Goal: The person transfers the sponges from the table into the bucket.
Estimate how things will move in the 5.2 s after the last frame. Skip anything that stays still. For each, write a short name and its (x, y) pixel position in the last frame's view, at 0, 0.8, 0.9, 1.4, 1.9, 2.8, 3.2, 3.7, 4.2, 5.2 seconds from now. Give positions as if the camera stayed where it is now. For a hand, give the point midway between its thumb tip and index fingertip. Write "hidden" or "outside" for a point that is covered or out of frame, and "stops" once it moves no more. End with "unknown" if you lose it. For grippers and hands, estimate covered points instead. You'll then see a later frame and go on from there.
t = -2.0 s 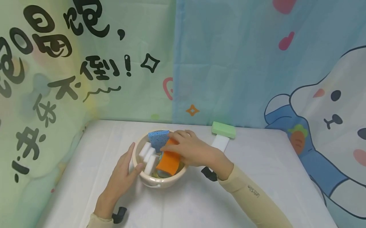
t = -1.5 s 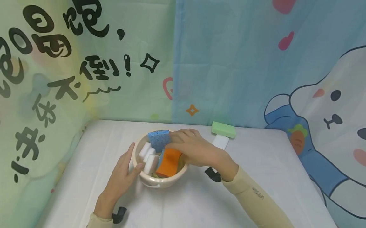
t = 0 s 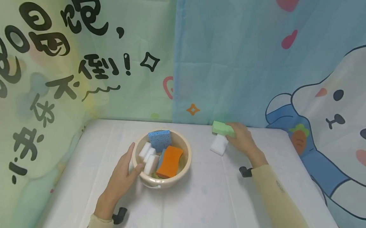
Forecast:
green sponge: (223, 129) (223, 128) (223, 128) (224, 129) (226, 129) (211, 133) (196, 139) (176, 145) (170, 145) (167, 149)
right hand: (236, 128) (235, 127) (235, 128) (237, 129) (239, 128) (225, 132) (211, 138) (194, 144) (188, 144) (184, 148)

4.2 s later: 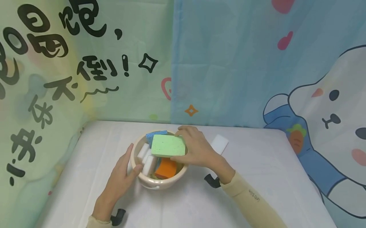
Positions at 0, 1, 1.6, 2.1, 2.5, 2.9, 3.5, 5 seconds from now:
right hand: (186, 145) (182, 149) (191, 145) (210, 141) (222, 137) (229, 138) (229, 139) (228, 147)

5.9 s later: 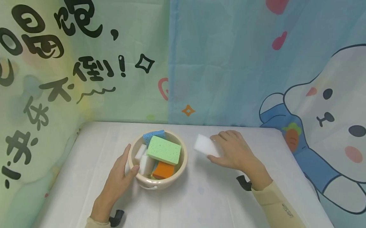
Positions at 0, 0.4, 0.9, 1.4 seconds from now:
white sponge: (207, 146) (201, 146) (180, 151) (163, 160)
right hand: (220, 146) (215, 146) (194, 149) (178, 155)

